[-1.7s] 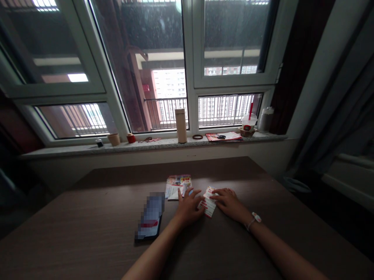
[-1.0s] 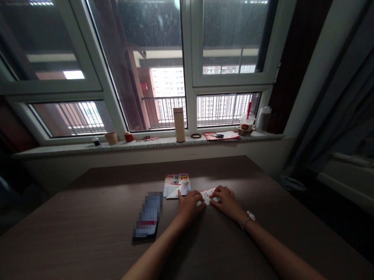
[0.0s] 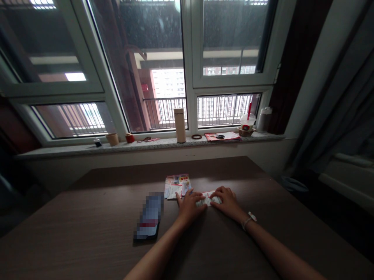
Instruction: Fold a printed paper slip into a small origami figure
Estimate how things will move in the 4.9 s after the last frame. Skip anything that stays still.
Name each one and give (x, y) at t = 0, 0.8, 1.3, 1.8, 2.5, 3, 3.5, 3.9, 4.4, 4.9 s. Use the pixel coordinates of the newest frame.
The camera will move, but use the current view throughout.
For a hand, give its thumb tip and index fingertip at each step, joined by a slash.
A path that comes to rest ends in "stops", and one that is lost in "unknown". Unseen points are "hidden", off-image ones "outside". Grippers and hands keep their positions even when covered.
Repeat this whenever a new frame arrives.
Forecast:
left hand: (206, 206)/(206, 199) (207, 206)/(206, 198) (203, 206)/(204, 197) (195, 206)/(200, 199) (193, 208)/(199, 199) (194, 207)/(198, 198) (200, 209)/(201, 200) (199, 208)/(201, 200) (201, 205)/(201, 201) (203, 205)/(205, 198)
right hand: (212, 203)/(211, 198) (210, 202)/(210, 197) (211, 204)/(211, 198) (214, 204)/(210, 198) (223, 203)/(213, 197) (224, 203)/(215, 196) (219, 206)/(215, 198) (218, 204)/(216, 201) (215, 197)/(215, 191) (213, 196)/(210, 192)

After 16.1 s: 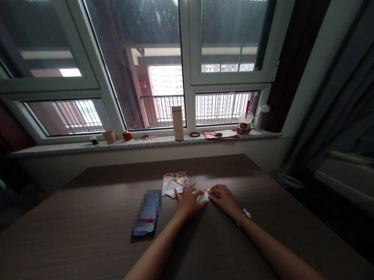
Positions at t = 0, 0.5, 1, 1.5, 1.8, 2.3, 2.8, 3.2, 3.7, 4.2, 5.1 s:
right hand: (209, 195)/(209, 195) (209, 197)/(209, 194) (211, 195)/(209, 186) (213, 193)/(212, 184) (212, 193)/(212, 186) (211, 193)/(208, 186) (210, 194)/(206, 191) (210, 194)/(206, 191) (210, 194)/(206, 192) (212, 196)/(212, 197) (218, 189)/(217, 188)

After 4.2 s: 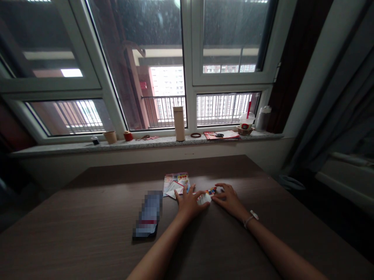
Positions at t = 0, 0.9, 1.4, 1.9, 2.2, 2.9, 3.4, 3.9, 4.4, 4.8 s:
right hand: (214, 197)/(214, 198) (220, 190)/(219, 189) (219, 191)/(218, 188) (217, 190)/(219, 191) (216, 193)/(219, 191) (214, 195)/(215, 192) (211, 202)/(215, 191) (214, 195)/(215, 192) (212, 202)/(215, 192) (212, 199)/(215, 192)

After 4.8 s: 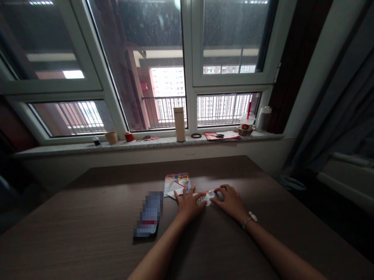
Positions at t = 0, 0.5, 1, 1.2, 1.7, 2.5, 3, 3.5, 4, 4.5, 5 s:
left hand: (206, 203)/(205, 194) (206, 202)/(205, 194) (206, 203)/(204, 194) (206, 203)/(205, 194) (209, 207)/(205, 194) (206, 204)/(202, 198) (201, 194)/(200, 186) (199, 199)/(201, 189) (201, 201)/(202, 195) (205, 204)/(207, 199) (205, 205)/(205, 196)
right hand: (213, 199)/(215, 192) (214, 196)/(218, 190) (218, 189)/(219, 189) (219, 188)/(220, 188) (220, 188)/(217, 184) (216, 196)/(212, 194) (216, 193)/(214, 194) (217, 192)/(215, 190) (215, 196)/(213, 196) (215, 195)/(213, 193) (215, 196)/(210, 193)

